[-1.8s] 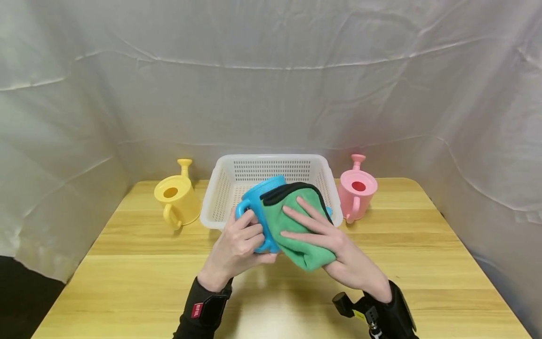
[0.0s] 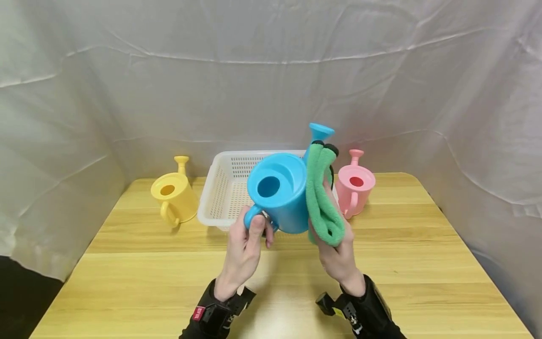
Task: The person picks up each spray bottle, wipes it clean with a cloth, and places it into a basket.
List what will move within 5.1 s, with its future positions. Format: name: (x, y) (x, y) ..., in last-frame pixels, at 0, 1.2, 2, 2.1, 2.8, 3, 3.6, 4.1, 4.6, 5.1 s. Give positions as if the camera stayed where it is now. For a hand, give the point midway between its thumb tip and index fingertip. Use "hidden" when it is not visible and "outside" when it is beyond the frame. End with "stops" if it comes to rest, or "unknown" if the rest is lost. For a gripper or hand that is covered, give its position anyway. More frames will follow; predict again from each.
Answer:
blue watering can: (281, 193) (266, 188) (266, 189) (266, 189) (274, 196) (273, 195) (282, 205) (269, 195) (271, 192) (264, 188)
green cloth with black trim: (323, 195) (299, 207) (301, 213) (299, 212) (307, 200) (311, 201) (311, 201) (304, 212) (308, 216) (299, 213)
left hand: (266, 220) (264, 218) (255, 215) (258, 216) (258, 219) (257, 219) (271, 225) (262, 220) (255, 217) (254, 215)
right hand: (317, 206) (293, 224) (302, 232) (300, 231) (307, 206) (306, 203) (306, 208) (304, 231) (314, 240) (297, 234)

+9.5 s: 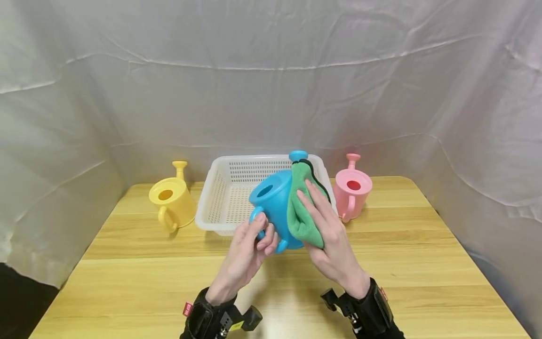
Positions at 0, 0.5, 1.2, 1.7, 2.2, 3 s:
blue watering can: (279, 207) (268, 199) (260, 190) (261, 190) (266, 198) (272, 195)
green cloth with black trim: (307, 204) (302, 214) (294, 218) (296, 215) (297, 210) (321, 201)
left hand: (265, 227) (259, 224) (249, 220) (257, 220) (260, 224) (249, 212)
right hand: (304, 212) (302, 231) (298, 241) (297, 238) (295, 223) (323, 204)

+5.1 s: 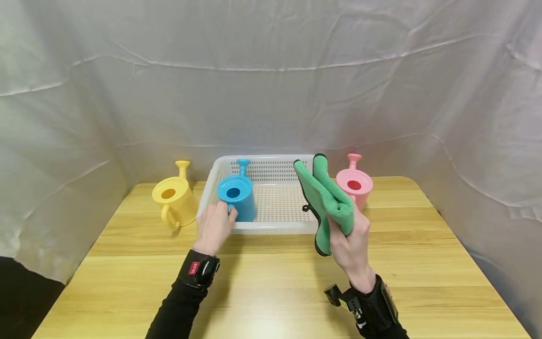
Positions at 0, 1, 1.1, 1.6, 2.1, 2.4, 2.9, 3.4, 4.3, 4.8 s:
yellow watering can: (175, 201) (175, 201) (175, 201) (175, 201) (175, 201) (175, 201) (175, 201) (177, 201) (168, 178) (206, 175)
left hand: (231, 214) (206, 196) (200, 195) (178, 200) (169, 198) (159, 198) (172, 207) (169, 204) (155, 196) (179, 194)

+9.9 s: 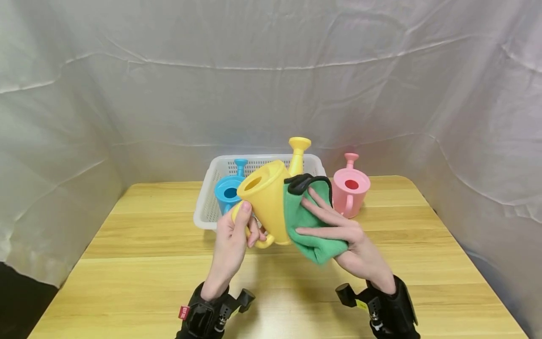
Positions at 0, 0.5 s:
yellow watering can: (270, 199) (279, 207)
green cloth with black trim: (312, 217) (311, 202)
left hand: (254, 217) (264, 221)
right hand: (313, 233) (312, 212)

